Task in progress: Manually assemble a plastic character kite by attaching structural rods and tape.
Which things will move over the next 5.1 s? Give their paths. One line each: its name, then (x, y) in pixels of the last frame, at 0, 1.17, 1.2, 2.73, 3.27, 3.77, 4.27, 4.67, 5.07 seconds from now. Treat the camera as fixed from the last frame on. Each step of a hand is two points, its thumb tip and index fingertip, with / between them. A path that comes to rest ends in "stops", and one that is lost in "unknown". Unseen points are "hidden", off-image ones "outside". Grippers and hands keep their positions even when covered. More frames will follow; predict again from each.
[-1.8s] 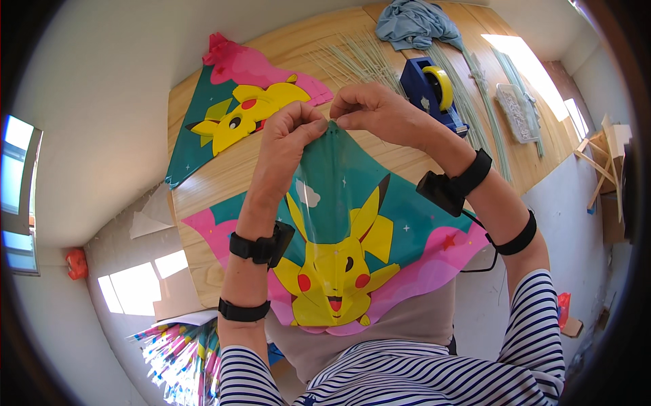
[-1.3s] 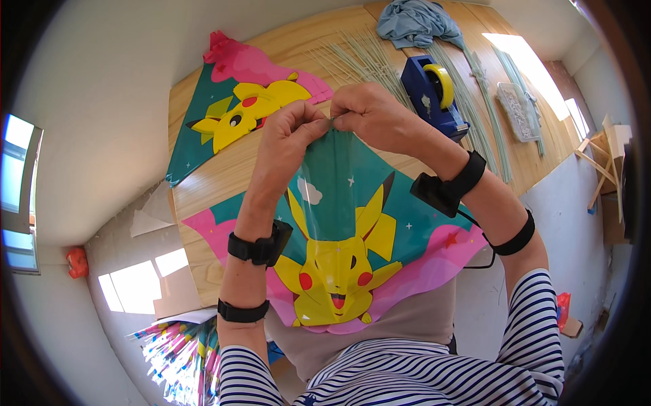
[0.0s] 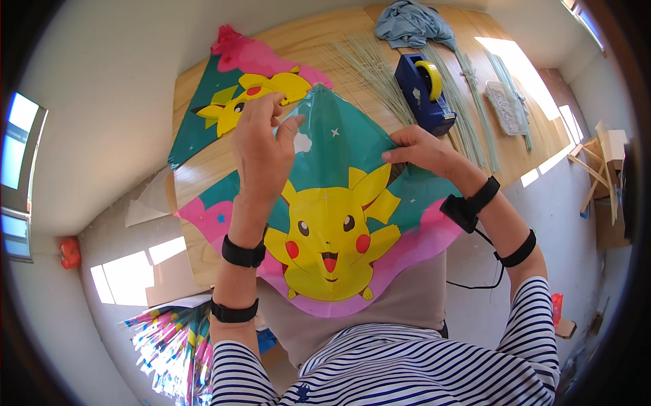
teal and pink Pikachu kite sheet: (328, 201) (244, 212) (244, 213) (259, 228) (263, 225) (263, 222) (258, 213) (273, 215) (259, 217)
thin pale kite rod: hidden hidden hidden hidden hidden hidden (326, 160) (333, 176) (329, 182)
left hand: (305, 124)/(290, 102) (183, 220)/(173, 205) (184, 221)/(175, 205) (214, 296)/(209, 298) (279, 257)/(251, 233) (317, 274)/(321, 238) (316, 256)/(309, 218) (329, 255)/(325, 222) (215, 200)/(198, 186)
right hand: (383, 159)/(386, 163) (347, 181)/(359, 168) (346, 179)/(357, 168) (405, 210)/(404, 219) (392, 178)/(399, 178) (372, 127)/(370, 126) (386, 214)/(387, 217) (392, 227)/(395, 228) (393, 225)/(394, 223)

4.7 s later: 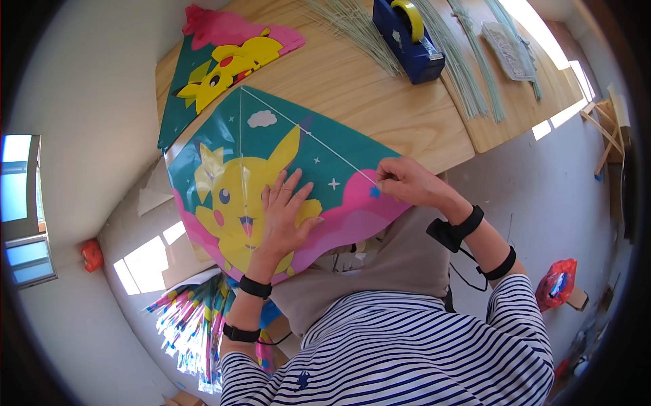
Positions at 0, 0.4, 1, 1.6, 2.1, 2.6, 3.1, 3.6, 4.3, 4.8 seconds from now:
teal and pink Pikachu kite sheet: (259, 183) (256, 184) (261, 178) (251, 174) (245, 164) (257, 146) (250, 155) (250, 155) (262, 155) (260, 155)
thin pale kite rod: (311, 135) (312, 141) (315, 137) (314, 132) (327, 122) (314, 108) (312, 120) (336, 116) (345, 123) (345, 123)
left hand: (318, 219)/(310, 184) (207, 175)/(190, 164) (211, 125)/(204, 122) (204, 122)/(198, 116) (185, 106)/(180, 105) (303, 175)/(288, 136) (289, 166)/(280, 140) (329, 114)/(326, 113) (337, 119)/(331, 121) (336, 117)/(329, 121)
right hand: (382, 186)/(386, 187) (385, 183)/(386, 181) (391, 184)/(391, 183) (389, 177)/(390, 175) (399, 177)/(401, 175) (389, 162)/(391, 162) (386, 172)/(388, 172) (412, 153)/(412, 153) (435, 162)/(439, 161) (433, 161)/(437, 160)

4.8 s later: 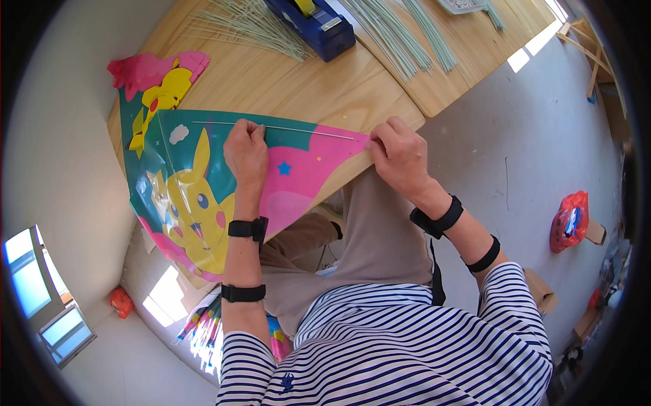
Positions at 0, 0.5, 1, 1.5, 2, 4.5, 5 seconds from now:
left hand: (261, 126)/(256, 132) (291, 131)/(289, 127) (294, 129)/(292, 128) (295, 129)/(293, 128) (291, 127)/(289, 124) (256, 129)/(253, 121) (257, 126)/(256, 116)
right hand: (375, 141)/(380, 139) (373, 142)/(379, 140) (373, 141)/(379, 140) (374, 141)/(380, 139) (356, 136)/(363, 134) unknown

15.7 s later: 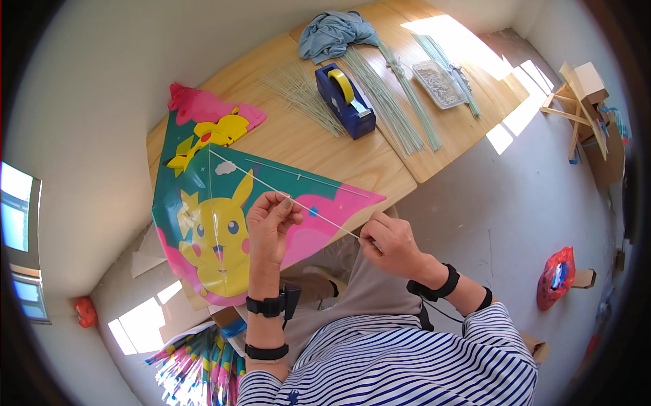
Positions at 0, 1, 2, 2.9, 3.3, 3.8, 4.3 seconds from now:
thin pale kite rod: (289, 198) (317, 214) (405, 203) hidden hidden hidden hidden
strip of clear tape: hidden (369, 103) (435, 231) (433, 232) (430, 227) (427, 226) (420, 229)
left hand: (288, 199)/(285, 200) (304, 206)/(304, 207) (396, 187)/(396, 188) (289, 124)/(289, 125) (356, 134)/(353, 134) (364, 127)/(362, 129) (338, 133)/(326, 125)
right hand: (364, 239)/(369, 238) (375, 118)/(382, 124) (452, 263)/(453, 262) (452, 257)/(453, 255) (451, 256)/(451, 254) (447, 254)/(450, 252) (440, 248)/(442, 248)

